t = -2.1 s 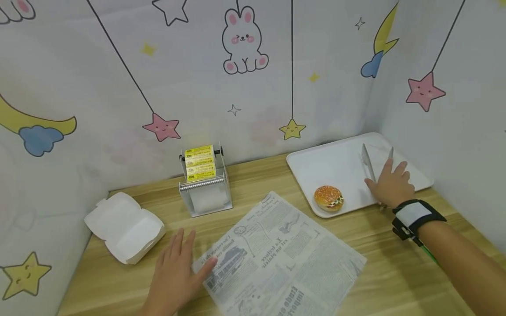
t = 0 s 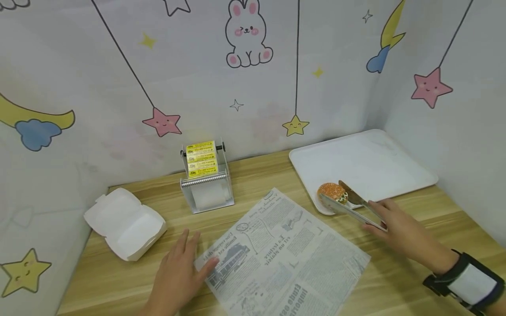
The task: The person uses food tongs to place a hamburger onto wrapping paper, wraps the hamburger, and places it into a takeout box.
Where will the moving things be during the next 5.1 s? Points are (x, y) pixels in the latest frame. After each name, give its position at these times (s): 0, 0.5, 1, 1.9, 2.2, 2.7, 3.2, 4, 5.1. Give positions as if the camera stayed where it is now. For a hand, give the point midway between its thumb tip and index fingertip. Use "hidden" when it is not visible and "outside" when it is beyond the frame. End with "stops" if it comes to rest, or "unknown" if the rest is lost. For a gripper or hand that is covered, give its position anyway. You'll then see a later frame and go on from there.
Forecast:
metal food tongs: (354, 206) (342, 205) (307, 255) (334, 189) (350, 179) (350, 184) (351, 185) (363, 197) (363, 197)
sesame bun hamburger: (333, 195) (316, 191) (276, 246) (276, 252) stops
right hand: (358, 214) (347, 215) (314, 258) (339, 199) (352, 184) (352, 190) (354, 191) (324, 265) (322, 270)

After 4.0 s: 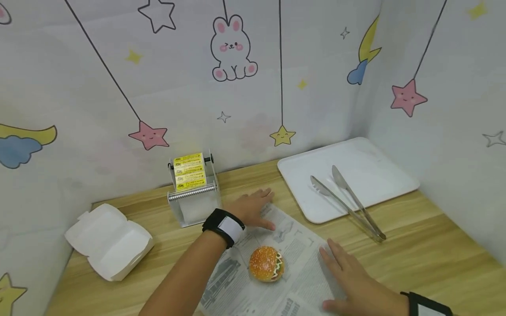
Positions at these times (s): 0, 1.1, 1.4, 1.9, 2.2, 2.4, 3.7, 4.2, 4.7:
newsprint wrapping paper: (275, 270) (272, 270) (271, 280) (270, 280) (270, 280) (271, 280) (274, 279) (272, 277) (274, 271)
left hand: (270, 209) (266, 204) (267, 223) (265, 287) (266, 267) stops
right hand: (315, 273) (313, 279) (314, 278) (313, 278) (313, 278) (313, 278) outside outside (279, 285)

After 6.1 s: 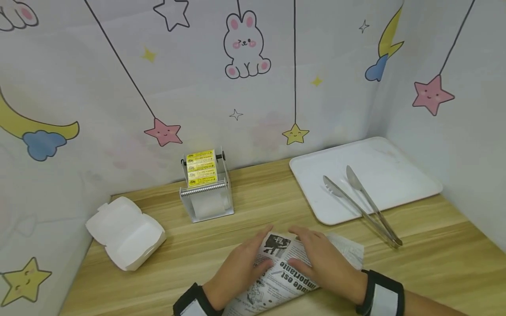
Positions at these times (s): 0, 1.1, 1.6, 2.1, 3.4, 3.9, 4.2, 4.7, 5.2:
newsprint wrapping paper: (283, 271) (286, 272) (292, 271) (292, 270) (296, 268) (298, 266) (298, 266) (293, 265) (285, 274)
left hand: (268, 241) (276, 273) (275, 273) (275, 268) (277, 267) (277, 266) (277, 266) (277, 267) (278, 273)
right hand: (284, 244) (283, 255) (332, 234) (342, 242) unknown

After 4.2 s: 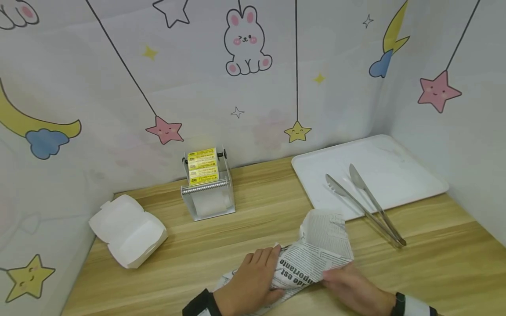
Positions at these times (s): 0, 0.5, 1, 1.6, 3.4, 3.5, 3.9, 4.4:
newsprint wrapping paper: (299, 265) (294, 264) (286, 273) (279, 273) (259, 280) (260, 279) (276, 273) (288, 271)
left hand: (278, 266) (278, 266) (279, 273) (275, 273) (229, 257) (232, 256) (257, 259) (277, 260)

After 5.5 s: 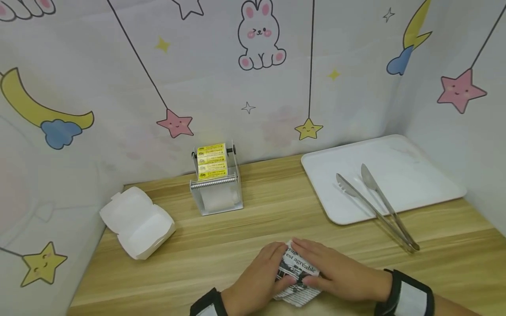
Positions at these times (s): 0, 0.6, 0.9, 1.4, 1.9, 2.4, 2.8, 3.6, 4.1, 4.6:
left hand: (287, 258) (287, 264) (287, 262) (284, 266) (277, 253) (202, 200) (205, 196) (204, 199) (205, 207) (201, 207)

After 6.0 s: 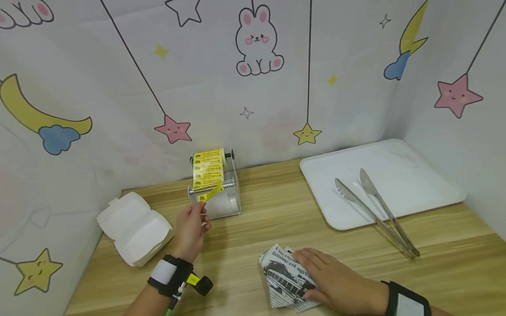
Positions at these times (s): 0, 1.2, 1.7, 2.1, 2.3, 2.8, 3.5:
yellow sticker label: (210, 193) (299, 296) (299, 299) (298, 297) stops
left hand: (202, 203) (288, 286) (284, 284) stops

